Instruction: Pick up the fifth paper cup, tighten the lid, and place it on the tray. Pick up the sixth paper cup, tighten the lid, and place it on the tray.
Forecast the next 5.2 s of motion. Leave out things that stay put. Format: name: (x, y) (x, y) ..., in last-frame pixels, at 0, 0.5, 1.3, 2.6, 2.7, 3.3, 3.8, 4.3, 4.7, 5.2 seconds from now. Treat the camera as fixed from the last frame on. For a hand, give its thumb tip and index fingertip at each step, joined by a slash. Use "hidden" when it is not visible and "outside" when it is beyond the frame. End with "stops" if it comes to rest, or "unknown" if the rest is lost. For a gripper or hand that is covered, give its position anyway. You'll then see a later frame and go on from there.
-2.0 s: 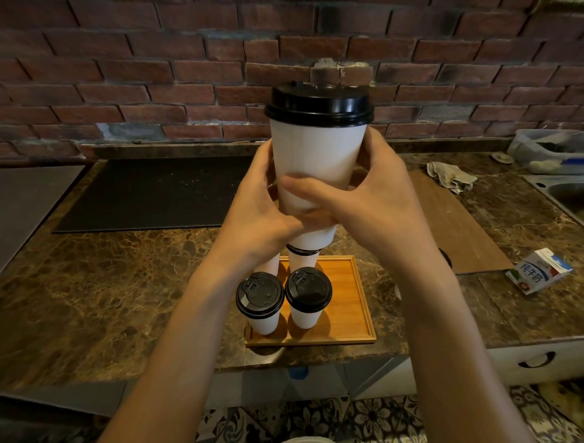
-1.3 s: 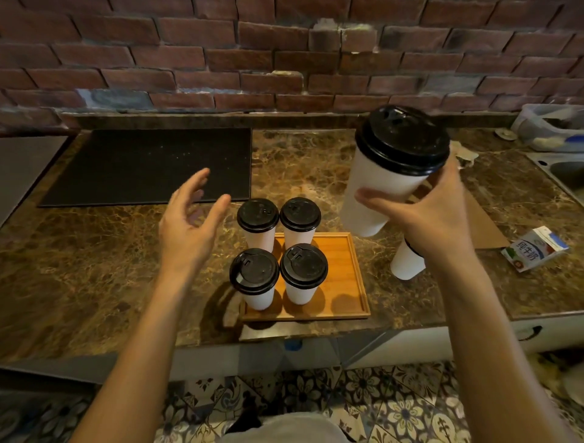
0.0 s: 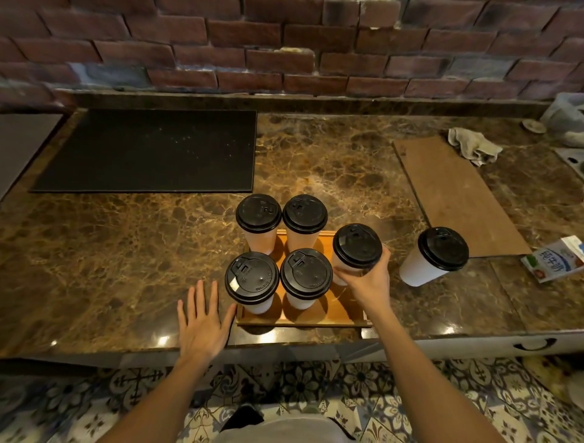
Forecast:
white paper cup with black lid: (354, 254) (349, 229) stops
white paper cup with black lid: (434, 256) (434, 256) (434, 256) (466, 175) (458, 155) (295, 226) (281, 225) (280, 224) (289, 227) (277, 221)
left hand: (231, 303)/(207, 279) (231, 304)/(209, 279) (232, 303)/(212, 280) (231, 304)/(211, 283) (230, 304)/(210, 281) (231, 306)/(212, 280) (221, 295)/(196, 209) (315, 281)/(270, 188) (332, 283)/(275, 187) (325, 282)/(293, 172)
right hand: (331, 269)/(368, 238) (329, 249)/(363, 216) (407, 275)/(454, 274) (430, 183)/(477, 163) (424, 168)/(469, 143) (258, 268)/(307, 188) (244, 274)/(299, 179) (231, 297)/(296, 175) (164, 78)/(263, 64) (208, 136)/(197, 111)

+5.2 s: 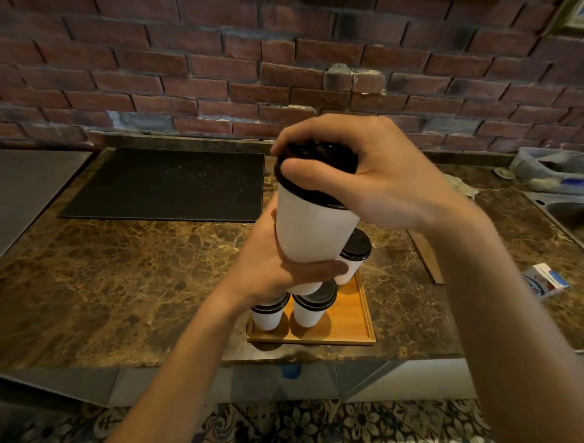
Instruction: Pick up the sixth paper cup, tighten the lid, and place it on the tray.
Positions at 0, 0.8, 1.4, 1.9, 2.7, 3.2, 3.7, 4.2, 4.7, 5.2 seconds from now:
white paper cup with black lid: (314, 216) (316, 207) (306, 203) (305, 191) (307, 188) (309, 193) (316, 195) (325, 193) (326, 203) (326, 205)
left hand: (342, 264)/(317, 192) (351, 250)/(319, 178) (338, 241)/(316, 186) (330, 240)/(321, 173) (342, 230)/(306, 155) (343, 232)/(311, 168) (349, 241)/(323, 173) (350, 245)/(326, 177) (345, 228)/(320, 173) (338, 245)/(318, 179)
right hand: (285, 161)/(270, 149) (277, 136)/(287, 139) (267, 127)/(268, 134) (259, 108)/(265, 113) (263, 101)/(260, 112) (254, 123)/(265, 127) (258, 103)/(266, 102) (295, 220)/(318, 159) (283, 216)/(340, 166) (288, 215)/(339, 163)

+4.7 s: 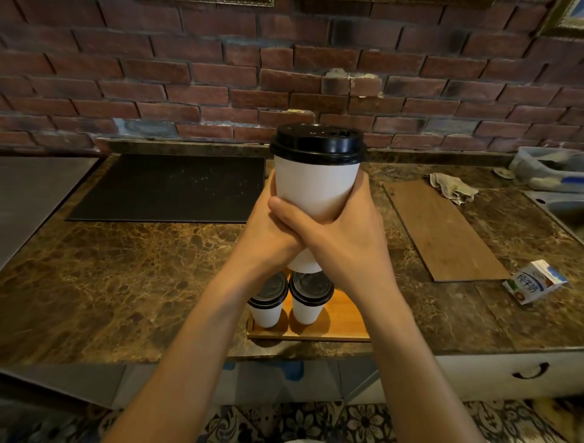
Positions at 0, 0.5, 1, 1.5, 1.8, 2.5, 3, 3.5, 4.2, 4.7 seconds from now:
white paper cup with black lid: (314, 195) (315, 196) (330, 188) (333, 185) (331, 167) (338, 165) (342, 184) (340, 178) (339, 168) (345, 176)
left hand: (334, 220)/(309, 168) (329, 236)/(309, 174) (342, 245)/(340, 191) (346, 238)/(341, 185) (357, 224)/(326, 167) (360, 230)/(337, 164) (355, 245)/(350, 181) (363, 237)/(341, 171) (350, 222)/(332, 163) (365, 242)/(349, 173)
right hand: (272, 205)/(328, 160) (277, 204)/(327, 157) (314, 210)/(321, 154) (321, 203)/(329, 150) (310, 179)/(338, 131) (315, 182)/(344, 124) (340, 203)/(335, 149) (323, 188)/(340, 137) (314, 172)/(359, 120) (339, 192)/(344, 138)

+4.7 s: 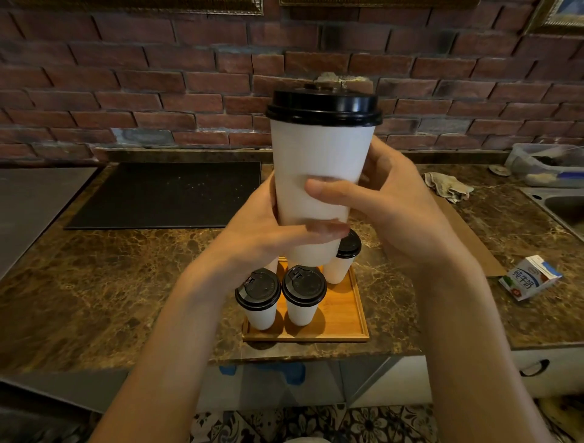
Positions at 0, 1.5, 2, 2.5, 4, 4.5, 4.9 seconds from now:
white paper cup with black lid: (319, 174) (319, 177) (318, 175) (316, 174) (309, 178) (311, 172) (309, 183)
left hand: (340, 238)/(326, 172) (342, 235)/(327, 170) (342, 228)/(324, 166) (325, 224)/(314, 169) (320, 215)/(307, 166) (329, 230)/(317, 165) (329, 241)/(323, 179)
right hand: (310, 190)/(318, 138) (304, 193)/(318, 139) (292, 188)/(320, 131) (282, 184)/(330, 131) (272, 187)/(325, 135) (292, 182)/(313, 129) (293, 199)/(307, 145)

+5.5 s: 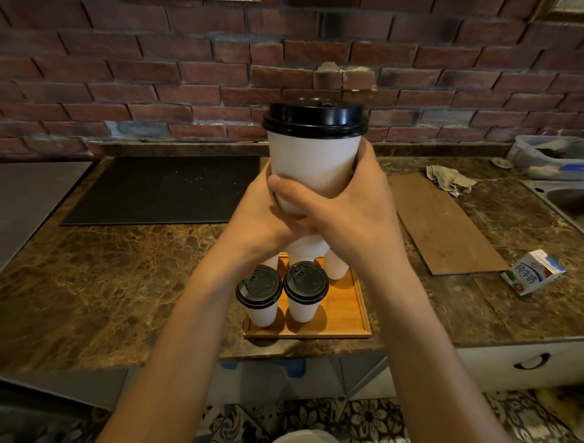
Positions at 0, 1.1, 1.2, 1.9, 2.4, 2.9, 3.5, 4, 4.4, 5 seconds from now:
white paper cup with black lid: (312, 174) (322, 171) (321, 167) (320, 162) (321, 172) (319, 168) (322, 164) (322, 163) (317, 171) (310, 164)
left hand: (325, 216)/(310, 166) (329, 223)/(325, 162) (332, 219)/(322, 153) (332, 216)/(316, 150) (335, 230)/(323, 160) (343, 232)/(320, 154) (338, 222)/(322, 149) (339, 229)/(327, 156) (330, 230)/(325, 164) (336, 214)/(312, 155)
right hand: (271, 179)/(329, 128) (301, 179)/(320, 131) (296, 176)/(323, 124) (289, 160)/(330, 116) (309, 177)/(318, 132) (294, 176)/(325, 122) (278, 167)/(340, 113) (299, 180)/(325, 120) (295, 191)/(315, 132) (274, 171)/(331, 115)

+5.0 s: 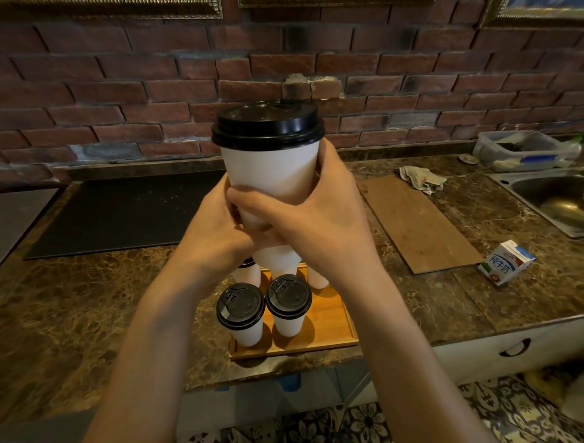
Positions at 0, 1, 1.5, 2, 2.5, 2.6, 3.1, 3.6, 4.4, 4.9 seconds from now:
white paper cup with black lid: (272, 183) (274, 196) (270, 184) (274, 181) (274, 180) (274, 182) (279, 177) (277, 172) (279, 178) (282, 177)
left hand: (300, 232)/(275, 171) (296, 252)/(288, 185) (289, 230)/(271, 172) (293, 239)/(274, 167) (300, 249)/(279, 174) (305, 251)/(278, 173) (296, 223)/(273, 166) (298, 235)/(277, 166) (299, 226)/(275, 169) (302, 227)/(277, 167)
right hand: (233, 194)/(288, 132) (254, 214)/(266, 154) (225, 202)/(287, 134) (235, 189)/(287, 130) (250, 198)/(273, 140) (249, 195)/(273, 139) (237, 187)/(297, 137) (244, 186)/(285, 129) (243, 191)/(289, 139) (248, 188)/(297, 137)

